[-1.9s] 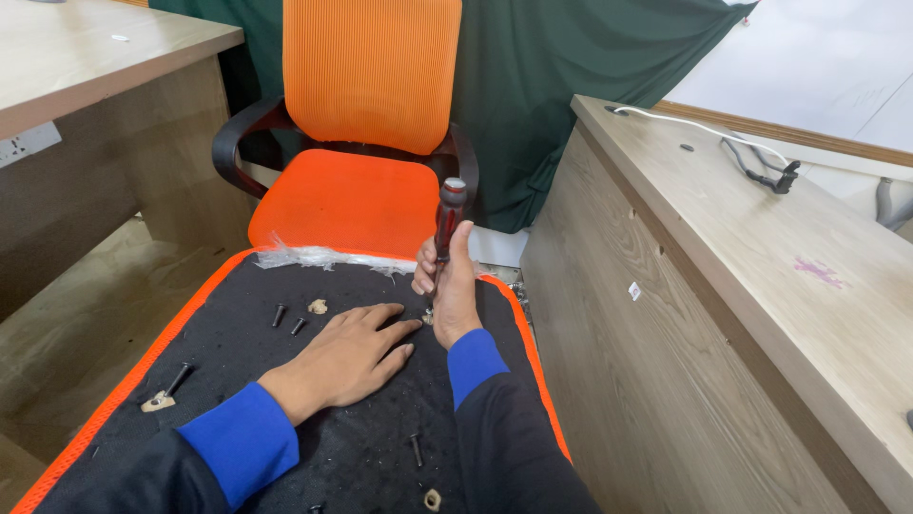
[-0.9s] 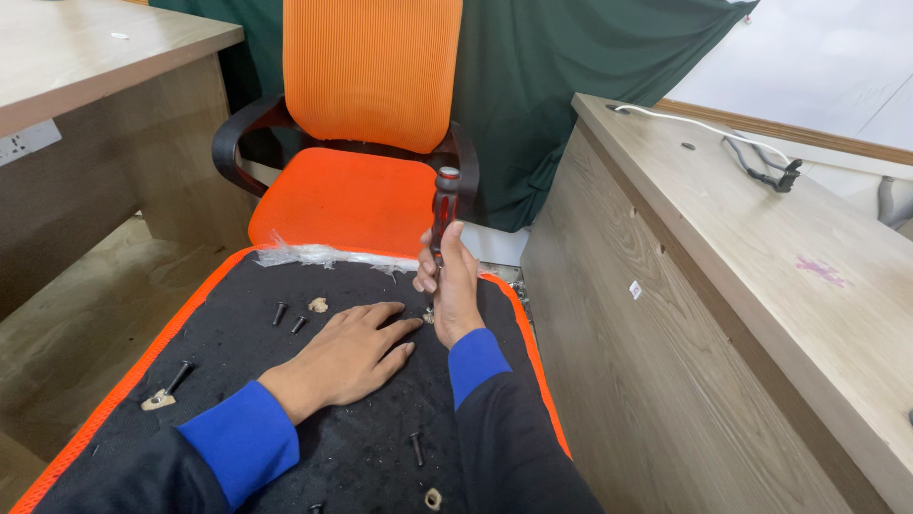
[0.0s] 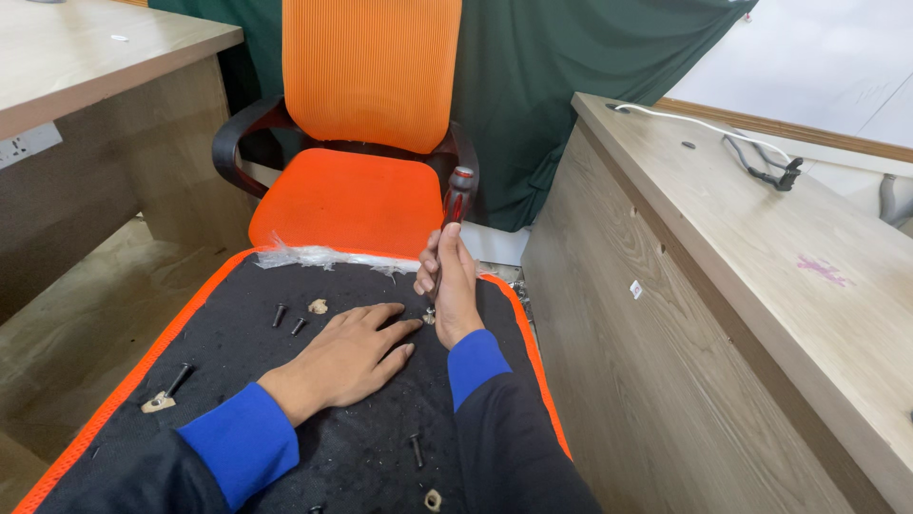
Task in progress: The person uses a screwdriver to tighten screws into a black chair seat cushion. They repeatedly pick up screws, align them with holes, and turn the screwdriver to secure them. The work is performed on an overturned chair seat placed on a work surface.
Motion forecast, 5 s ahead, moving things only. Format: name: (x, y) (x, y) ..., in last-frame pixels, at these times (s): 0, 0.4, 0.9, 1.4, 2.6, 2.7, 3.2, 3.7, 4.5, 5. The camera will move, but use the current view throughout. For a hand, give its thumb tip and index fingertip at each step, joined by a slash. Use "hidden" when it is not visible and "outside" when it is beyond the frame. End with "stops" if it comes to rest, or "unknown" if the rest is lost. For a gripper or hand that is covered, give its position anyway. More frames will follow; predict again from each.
red and black screwdriver: (452, 224) (430, 221) (433, 226) (446, 229) (431, 227) (426, 228) (424, 226) (439, 222) (436, 224) (427, 221)
right hand: (456, 223)/(430, 248) (435, 229)/(417, 221) (452, 224)/(418, 247) (428, 227)/(427, 254) (448, 225)/(417, 248) (440, 227)/(412, 249) (433, 231)/(419, 234) (450, 225)/(425, 235) (459, 225)/(432, 220) (434, 223)/(419, 231)

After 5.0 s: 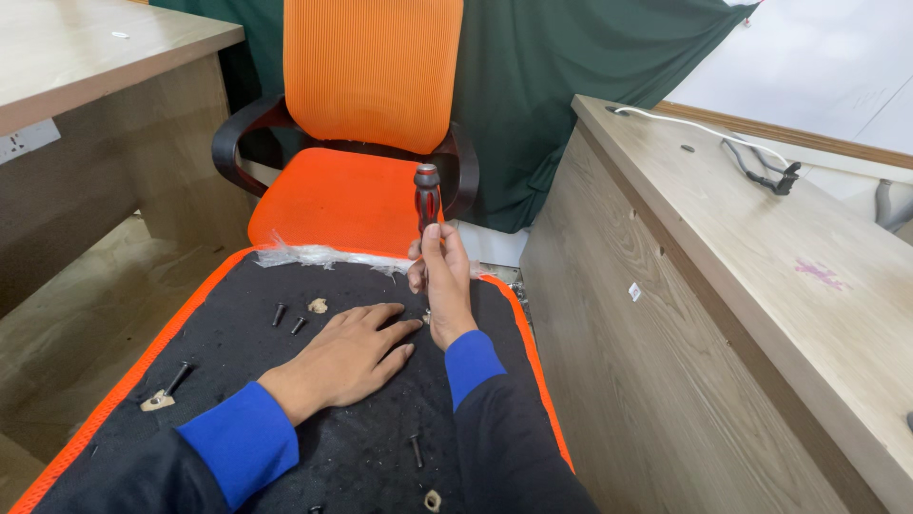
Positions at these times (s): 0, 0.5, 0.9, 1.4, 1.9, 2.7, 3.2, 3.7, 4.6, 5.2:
red and black screwdriver: (428, 221) (444, 226) (448, 226) (443, 208) (473, 236) (465, 231) (464, 235) (465, 230) (460, 236) (465, 248)
right hand: (434, 224)/(420, 231) (462, 217)/(438, 219) (466, 215)/(444, 224) (449, 216)/(437, 217) (484, 229)/(463, 235) (485, 224)/(461, 234) (496, 221)/(450, 233) (487, 221)/(460, 231) (488, 224)/(445, 234) (464, 228)/(450, 244)

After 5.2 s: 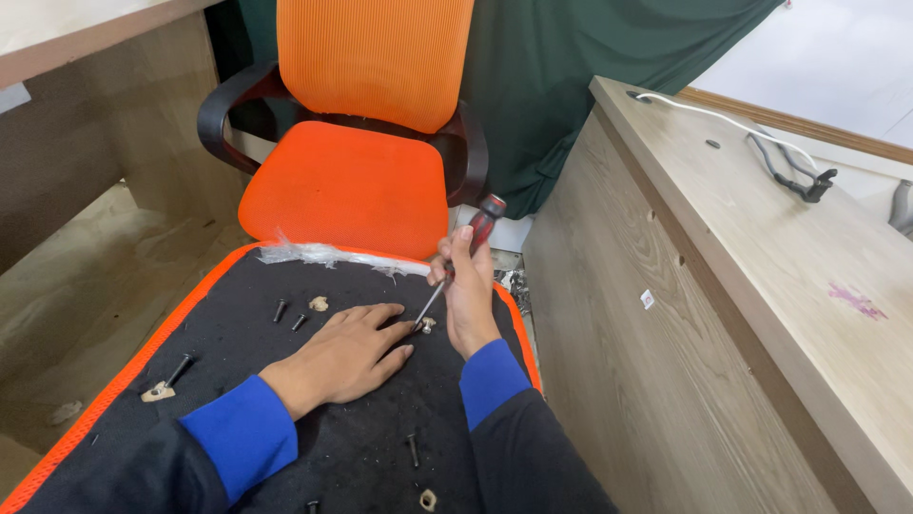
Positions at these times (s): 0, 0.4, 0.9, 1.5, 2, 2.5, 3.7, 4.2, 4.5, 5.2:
red and black screwdriver: (469, 247) (504, 249) (491, 288) (491, 284) (483, 287) (482, 292) (482, 290) stops
silver screw: (427, 327) (427, 327) (424, 334) (420, 342) (296, 421) (259, 423) (349, 362) stops
short black screw: (412, 450) (412, 450) (412, 450) (412, 450) (412, 450) (412, 450) (412, 450) (427, 486) (398, 470) (229, 387)
left hand: (405, 353)/(411, 326) (405, 354)/(413, 325) (426, 351)/(433, 327) (386, 355)/(410, 346) (239, 442)/(292, 423) (216, 485)/(259, 431) (200, 425)/(219, 403) (411, 492)/(446, 475) (388, 470)/(394, 458) (221, 401)/(237, 384)
right hand: (469, 226)/(453, 241) (509, 228)/(490, 224) (503, 260)/(489, 275) (501, 257)/(487, 273) (493, 258)/(478, 275) (491, 263)/(480, 280) (486, 266)/(475, 279) (482, 267)/(471, 280) (477, 268)/(468, 282) (463, 272)/(460, 278)

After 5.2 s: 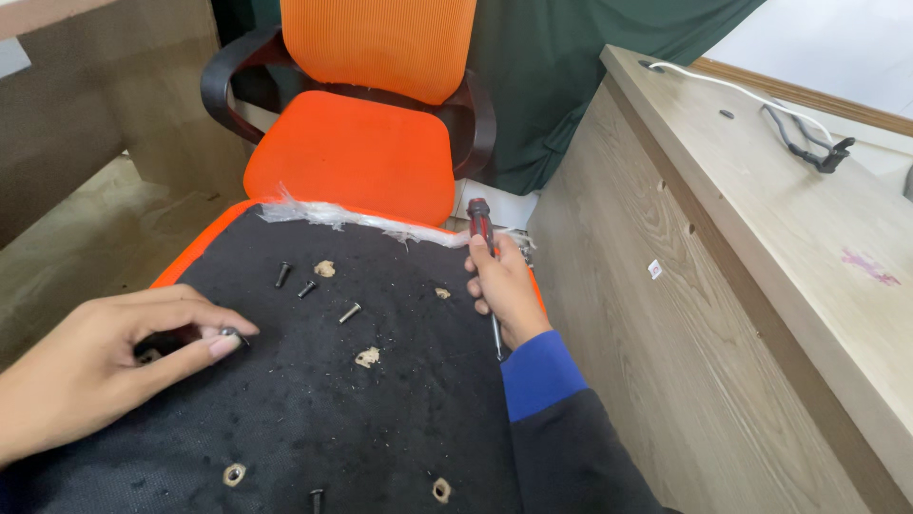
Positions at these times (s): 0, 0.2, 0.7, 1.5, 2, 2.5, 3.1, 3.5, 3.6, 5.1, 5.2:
red and black screwdriver: (486, 254) (455, 253) (403, 267) (402, 269) (522, 288) (522, 283) (511, 245) (399, 211) (383, 212) (333, 213) (324, 210)
black seat cushion with orange edge: (348, 383) (348, 383) (348, 383) (348, 383) (352, 365) (354, 351) (365, 331) (372, 323) stops
long black screw: (235, 345) (235, 345) (235, 345) (235, 345) (235, 345) (235, 345) (265, 304) (259, 330) (250, 345) (156, 352) (158, 335)
short black screw: (234, 337) (211, 391) (235, 444) (208, 372) (298, 285) stops
left hand: (227, 353)/(244, 338) (206, 411)/(228, 393) (238, 452)/(254, 445) (212, 394)/(230, 380) (164, 353)/(127, 310) (179, 342)/(167, 292) (274, 310)/(269, 275) (266, 321)/(253, 312) (263, 335)/(253, 317) (290, 362)/(289, 335) (281, 360)/(286, 333)
right hand: (475, 236)/(471, 243) (443, 239)/(443, 236) (403, 260)/(401, 261) (393, 269)/(399, 266) (504, 301)/(522, 286) (510, 291)/(525, 271) (502, 255)/(519, 241) (388, 185)/(378, 208) (376, 188)/(354, 208) (320, 206)/(335, 185) (312, 208)/(326, 186)

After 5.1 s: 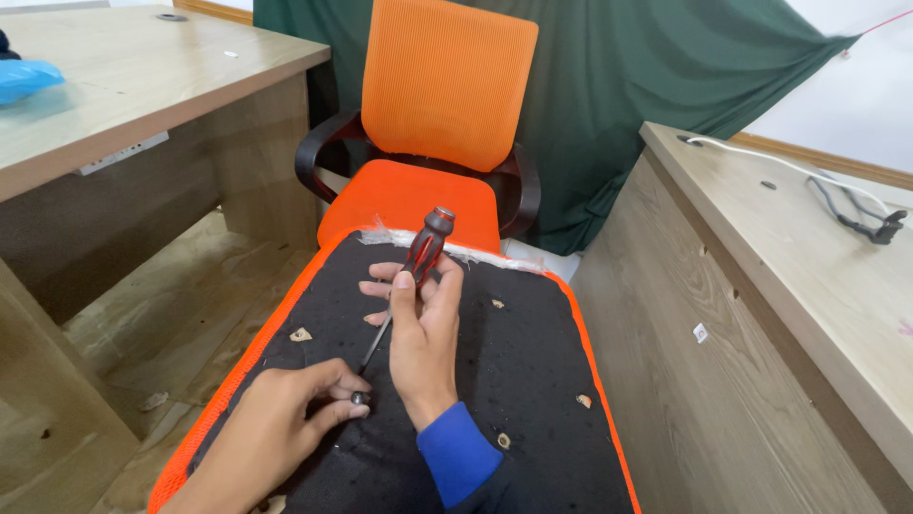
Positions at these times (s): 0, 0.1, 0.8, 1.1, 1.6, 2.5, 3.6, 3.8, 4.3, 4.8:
red and black screwdriver: (412, 277) (405, 274) (431, 264) (488, 287) (441, 292) (407, 288) (413, 282) (403, 282) (403, 280) (389, 278)
long black screw: (359, 398) (356, 393) (372, 359) (373, 367) (377, 380) (369, 385) (379, 386) stops
left hand: (365, 409)/(364, 384) (358, 407)/(362, 382) (361, 395)/(376, 374) (370, 405)/(384, 384) (369, 402)/(381, 380) (371, 396)/(372, 376) stops
right hand: (404, 272)/(415, 253) (397, 273)/(406, 253) (415, 265)/(435, 252) (504, 281)/(490, 259) (468, 264)/(443, 241) (394, 281)/(402, 243) (402, 274)/(412, 235) (410, 267)/(393, 238) (400, 263)/(386, 242) (384, 273)/(381, 248)

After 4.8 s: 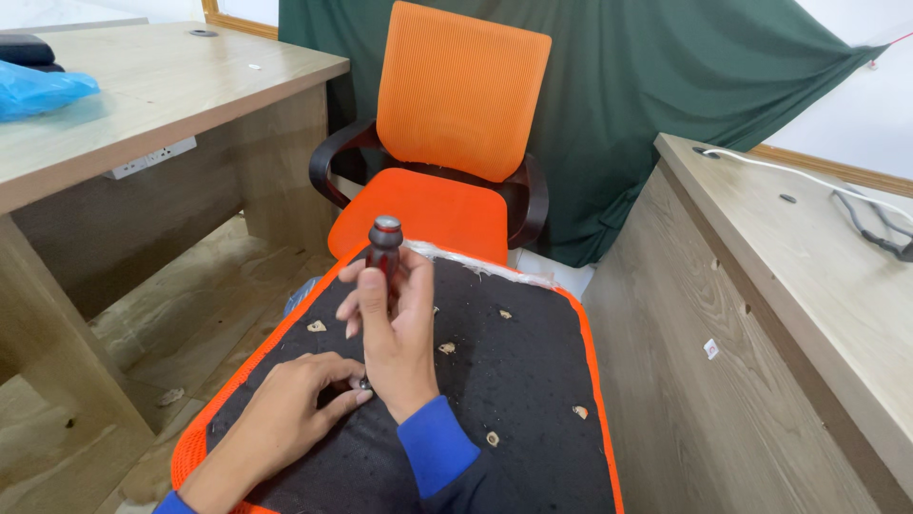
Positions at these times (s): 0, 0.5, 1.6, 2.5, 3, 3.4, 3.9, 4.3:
red and black screwdriver: (381, 280) (390, 292) (370, 282) (399, 282) (396, 282) (393, 286) (377, 288) (383, 287)
right hand: (374, 274)/(376, 251) (372, 271)/(378, 259) (378, 259)/(356, 252) (404, 248)/(392, 257) (405, 245)/(383, 250) (389, 251)/(379, 255) (401, 261)/(363, 245) (411, 262)/(371, 248)

